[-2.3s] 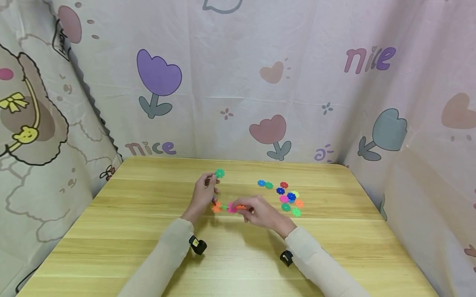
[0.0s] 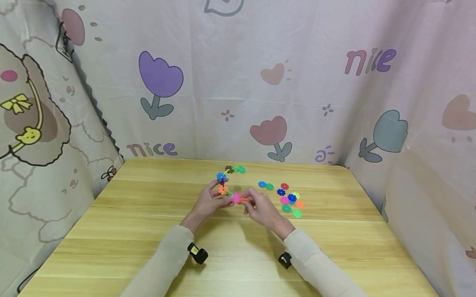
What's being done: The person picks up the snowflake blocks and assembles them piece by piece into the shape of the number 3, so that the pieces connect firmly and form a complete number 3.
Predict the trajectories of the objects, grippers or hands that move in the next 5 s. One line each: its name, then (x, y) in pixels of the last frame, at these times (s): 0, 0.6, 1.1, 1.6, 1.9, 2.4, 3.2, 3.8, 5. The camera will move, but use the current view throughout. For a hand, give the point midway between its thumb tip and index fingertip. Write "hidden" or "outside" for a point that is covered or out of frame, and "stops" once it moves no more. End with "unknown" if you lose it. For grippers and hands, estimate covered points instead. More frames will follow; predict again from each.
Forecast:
multicolored snowflake block chain: (222, 182) (222, 186) (219, 182) (220, 183) (219, 182) (228, 181) (242, 200) (252, 207) (255, 210)
left hand: (225, 189) (227, 192) (224, 188) (225, 190) (226, 188) (225, 188) (232, 201) (230, 205) (229, 210)
right hand: (235, 204) (235, 202) (236, 203) (235, 201) (235, 201) (225, 205) (235, 200) (238, 199) (240, 204)

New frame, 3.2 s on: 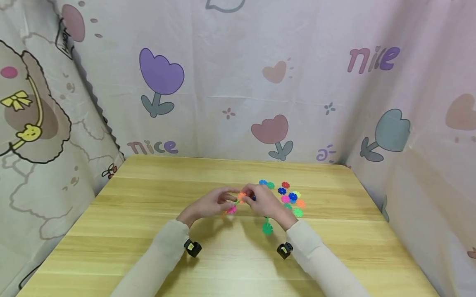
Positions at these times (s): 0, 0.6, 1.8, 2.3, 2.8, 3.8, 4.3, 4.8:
multicolored snowflake block chain: (243, 199) (253, 205) (256, 209) (255, 207) (254, 206) (241, 192) (242, 191) (248, 192)
left hand: (233, 200) (231, 203) (230, 208) (232, 202) (231, 199) (232, 186) stops

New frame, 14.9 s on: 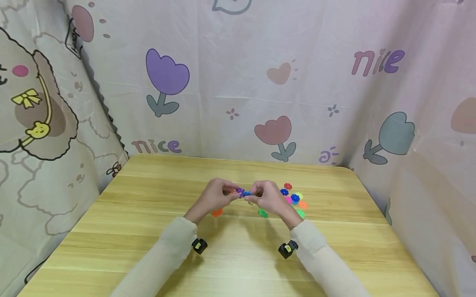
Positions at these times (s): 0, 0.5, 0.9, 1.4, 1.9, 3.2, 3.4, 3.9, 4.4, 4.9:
multicolored snowflake block chain: (241, 192) (239, 194) (240, 195) (240, 191) (237, 188) (233, 193) (234, 193) (234, 198) (233, 205) (234, 206)
right hand: (243, 200) (241, 203) (238, 201) (236, 194) (241, 194) (241, 195) (240, 196) (241, 199) (241, 207) (241, 207)

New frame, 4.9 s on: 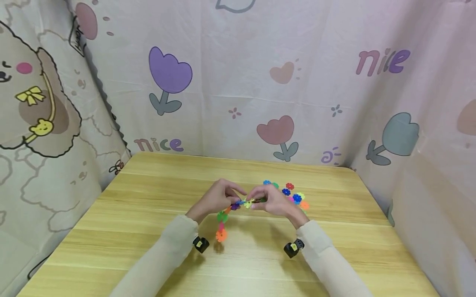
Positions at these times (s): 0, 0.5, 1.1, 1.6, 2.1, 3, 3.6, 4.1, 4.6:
multicolored snowflake block chain: (236, 205) (231, 211) (225, 212) (227, 209) (228, 209) (230, 207) (228, 209) (227, 212) (224, 215)
right hand: (243, 207) (244, 204) (246, 203) (241, 199) (241, 202) (244, 201) (242, 201) (243, 201) (249, 195)

